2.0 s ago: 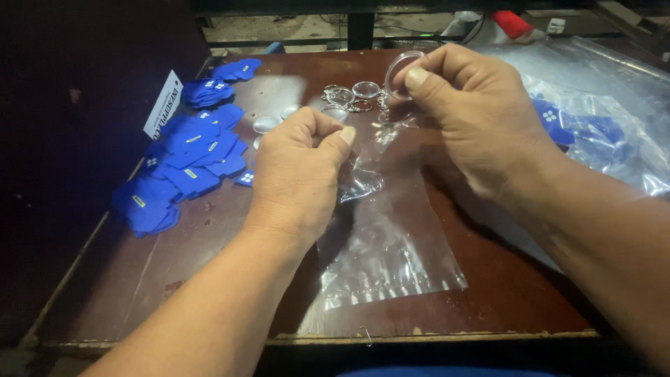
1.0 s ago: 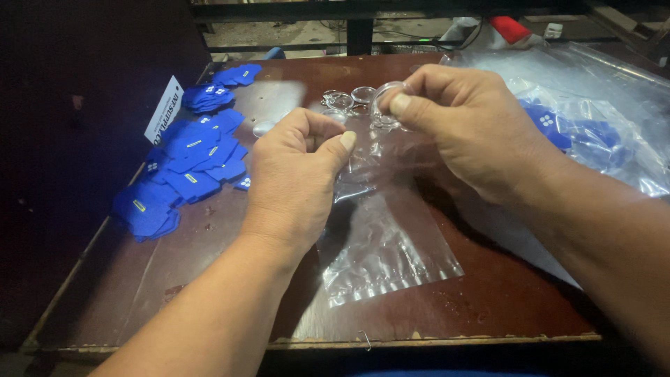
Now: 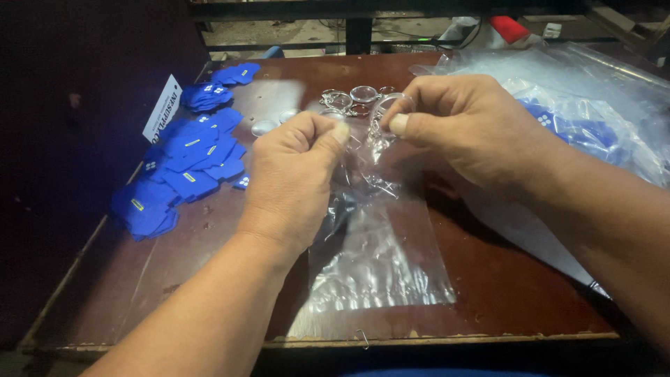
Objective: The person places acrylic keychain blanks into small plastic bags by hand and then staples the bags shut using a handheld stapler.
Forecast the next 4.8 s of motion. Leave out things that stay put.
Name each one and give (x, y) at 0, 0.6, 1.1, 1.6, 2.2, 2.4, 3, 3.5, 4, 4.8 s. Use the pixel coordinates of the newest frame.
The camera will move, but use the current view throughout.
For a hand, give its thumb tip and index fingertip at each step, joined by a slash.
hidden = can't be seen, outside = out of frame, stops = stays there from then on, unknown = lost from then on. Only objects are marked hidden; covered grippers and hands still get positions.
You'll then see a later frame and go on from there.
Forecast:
small clear plastic bag: (379, 215) (379, 208) (381, 211) (388, 213) (374, 218) (381, 214) (383, 211) (377, 204) (390, 156) (394, 185)
round acrylic keychain blank with metal ring: (387, 117) (449, 30) (423, 52) (387, 113) (382, 136) (381, 144) (387, 158) (391, 158) (417, 103) (393, 158)
left hand: (348, 130)/(351, 146) (345, 127)/(351, 148) (347, 134)/(351, 140) (351, 131)/(357, 153) (355, 137)/(360, 151) (354, 134)/(363, 147) (345, 127)/(355, 134) (336, 123)/(344, 125) (377, 144)/(365, 131) (358, 142)/(359, 154)
right hand: (388, 123)/(385, 131) (445, 26)/(439, 35) (423, 63)/(419, 65) (389, 99)/(384, 115) (390, 134)/(394, 142) (387, 145)/(379, 146) (385, 88)/(371, 67) (403, 128)/(404, 122) (438, 57)/(442, 61) (414, 121)/(423, 129)

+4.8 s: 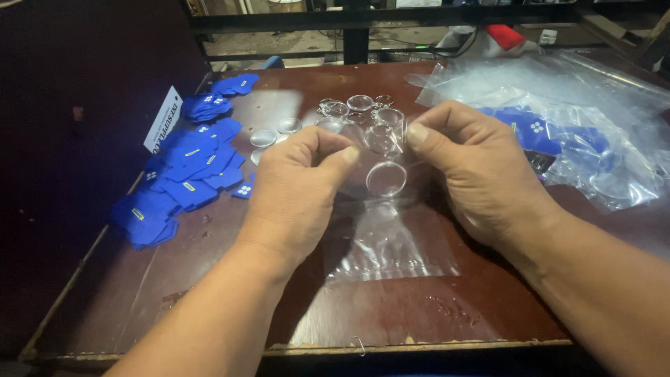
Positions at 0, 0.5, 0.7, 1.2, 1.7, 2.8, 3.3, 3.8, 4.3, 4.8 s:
small clear plastic bag: (387, 194) (385, 182) (407, 171) (391, 162) (393, 165) (388, 166) (381, 170) (376, 157) (400, 143) (389, 181)
round acrylic keychain blank with metal ring: (385, 168) (355, 150) (390, 144) (392, 143) (400, 154) (389, 153) (401, 154) (400, 163) (407, 153) (389, 192)
left hand: (352, 153)/(352, 164) (333, 126)/(344, 123) (366, 166)/(361, 161) (355, 171)/(354, 167) (377, 154)/(366, 142) (354, 103)/(361, 130) (359, 113)/(366, 114) (344, 87)/(350, 92) (361, 145)/(359, 152) (376, 131)/(368, 132)
right hand: (405, 131)/(414, 139) (408, 140)/(397, 133) (427, 115)/(422, 124) (430, 116)/(434, 116) (425, 111)/(413, 122) (383, 156)/(383, 100) (415, 72)/(406, 102) (415, 90)/(421, 78) (440, 66)/(435, 84) (404, 104)/(405, 71)

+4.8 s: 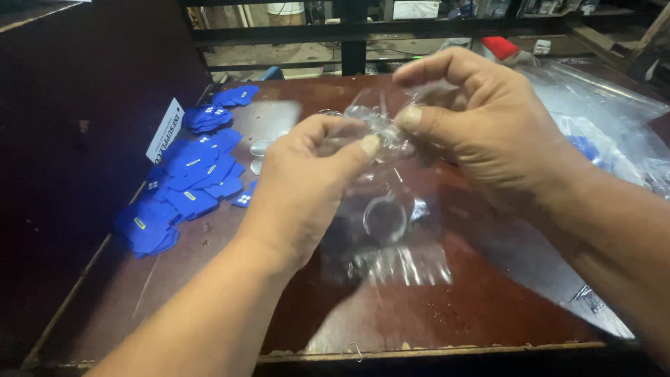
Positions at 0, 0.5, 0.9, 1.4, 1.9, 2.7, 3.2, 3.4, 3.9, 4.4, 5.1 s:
small clear plastic bag: (385, 191) (391, 196) (394, 196) (392, 200) (378, 196) (399, 217) (406, 230) (399, 227) (382, 183) (400, 112) (391, 162)
round acrylic keychain blank with metal ring: (385, 201) (383, 198) (385, 199) (382, 202) (374, 183) (390, 194) (405, 187) (400, 190) (387, 216) (386, 169) (400, 205)
left hand: (373, 143)/(365, 143) (358, 117)/(369, 117) (359, 128)/(375, 125) (361, 141)/(369, 116) (363, 128)/(360, 145) (372, 137)/(370, 145) (362, 161)/(374, 152) (367, 147)/(375, 144) (360, 162)/(358, 162) (351, 130)/(344, 127) (320, 176)/(329, 180)
right hand: (398, 117)/(399, 86) (380, 149)/(390, 119) (380, 154)/(385, 139) (397, 126)/(398, 121) (396, 125)/(401, 123) (381, 147)/(383, 126) (396, 122)/(404, 129) (400, 122)/(397, 132) (413, 102)/(412, 69) (428, 122)/(429, 129) (424, 153)/(420, 149)

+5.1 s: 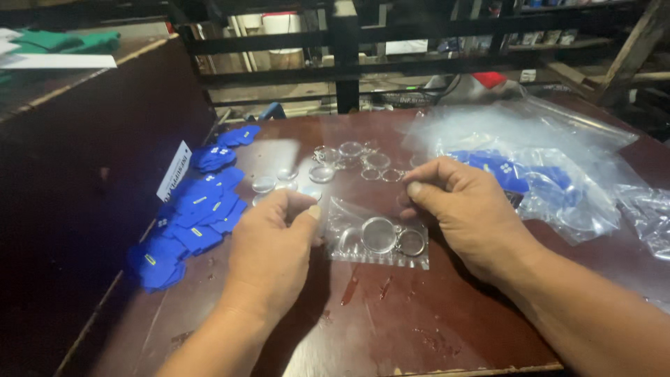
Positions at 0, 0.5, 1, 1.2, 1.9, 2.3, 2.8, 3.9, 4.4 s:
clear acrylic cover disc: (286, 190) (286, 190) (288, 219) (282, 221) (280, 218) (295, 204) (334, 210) hidden hidden
left hand: (315, 214)/(324, 217) (259, 220)/(266, 205) (299, 210)/(285, 209) (298, 216)/(281, 213) (303, 217)/(278, 208) (306, 201)/(312, 197) (362, 202)/(353, 184) (352, 188)/(347, 187) (336, 173)/(335, 189)
right hand: (409, 189)/(405, 186) (406, 195)/(402, 193) (403, 195)/(399, 193) (403, 196)/(399, 195) (404, 196)/(402, 192) (403, 196)/(401, 193) (404, 196)/(402, 189) (395, 210)/(386, 208) (396, 210)/(393, 197)

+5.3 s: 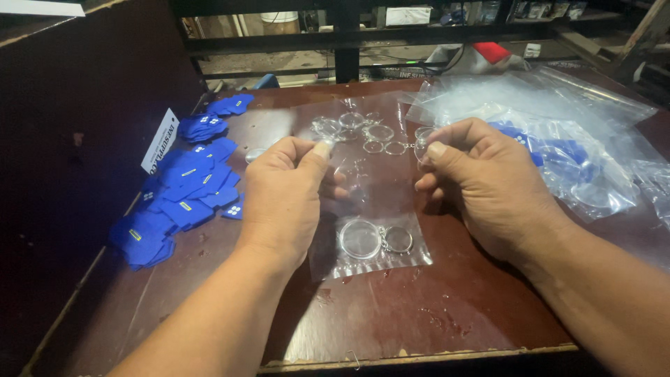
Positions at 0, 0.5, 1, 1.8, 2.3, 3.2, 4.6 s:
small clear plastic bag: (366, 191) (369, 196) (368, 198) (370, 201) (370, 208) (375, 192) (380, 148)
round acrylic keychain blank with metal ring: (371, 239) (373, 242) (373, 245) (374, 251) (375, 254) (378, 243) (381, 201)
clear acrylic cover disc: (429, 150) (404, 76) (390, 96) (400, 93) (379, 126) (388, 199) (399, 207)
left hand: (328, 145)/(331, 157) (332, 151)/(335, 168) (345, 159)/(338, 169) (336, 153)/(347, 170) (341, 156)/(339, 173) (328, 136)/(337, 151) (223, 198)/(215, 204)
right hand: (426, 149)/(432, 142) (412, 68)/(416, 77) (394, 87)/(398, 95) (402, 79)/(403, 90) (385, 122)/(390, 133) (389, 108)/(386, 82) (412, 165)/(409, 158)

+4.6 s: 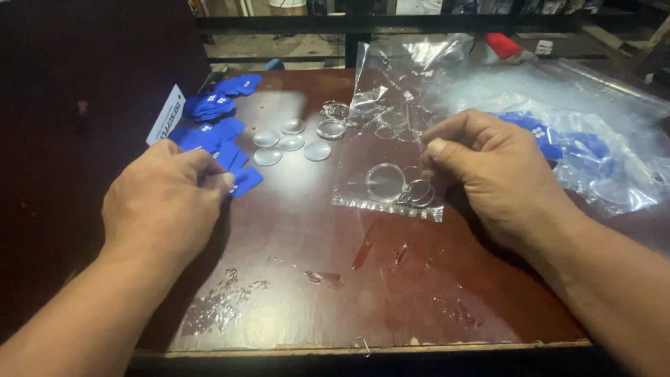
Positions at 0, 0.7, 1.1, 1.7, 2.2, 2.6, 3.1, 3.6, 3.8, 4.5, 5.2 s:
small clear plastic bag: (398, 131) (399, 137) (398, 139) (398, 137) (399, 138) (400, 137) (396, 138) (394, 147) (386, 166) (405, 210) (395, 206)
round acrylic keychain blank with metal ring: (396, 185) (397, 186) (396, 187) (396, 187) (397, 187) (397, 187) (395, 188) (391, 201) (390, 214) (415, 242) (394, 251)
clear acrylic cover disc: (414, 193) (413, 184) (412, 185) (413, 185) (414, 186) (413, 185) (412, 186) (409, 197) (404, 209) (438, 246) (417, 248)
blue shirt-shaped tag with white logo: (244, 183) (255, 182) (246, 183) (232, 175) (230, 174) (234, 172) (243, 162) (373, 132) (364, 145) (403, 169) (421, 154)
left hand: (232, 176)/(223, 182) (261, 191)/(249, 186) (255, 184)/(252, 176) (218, 171)/(218, 167) (203, 173)/(222, 142) (225, 169)/(220, 166) (237, 164)/(238, 158) (377, 131)/(373, 132) (369, 147)/(373, 154) (394, 178)/(398, 184) (366, 168)/(382, 137)
right hand: (430, 150)/(428, 142) (428, 152)/(425, 145) (428, 153)/(422, 147) (427, 152)/(422, 146) (428, 151)/(423, 146) (427, 152)/(423, 147) (426, 153)/(422, 147) (423, 158)/(414, 148) (445, 132)/(449, 102) (416, 169)/(408, 171) (436, 148)/(438, 156)

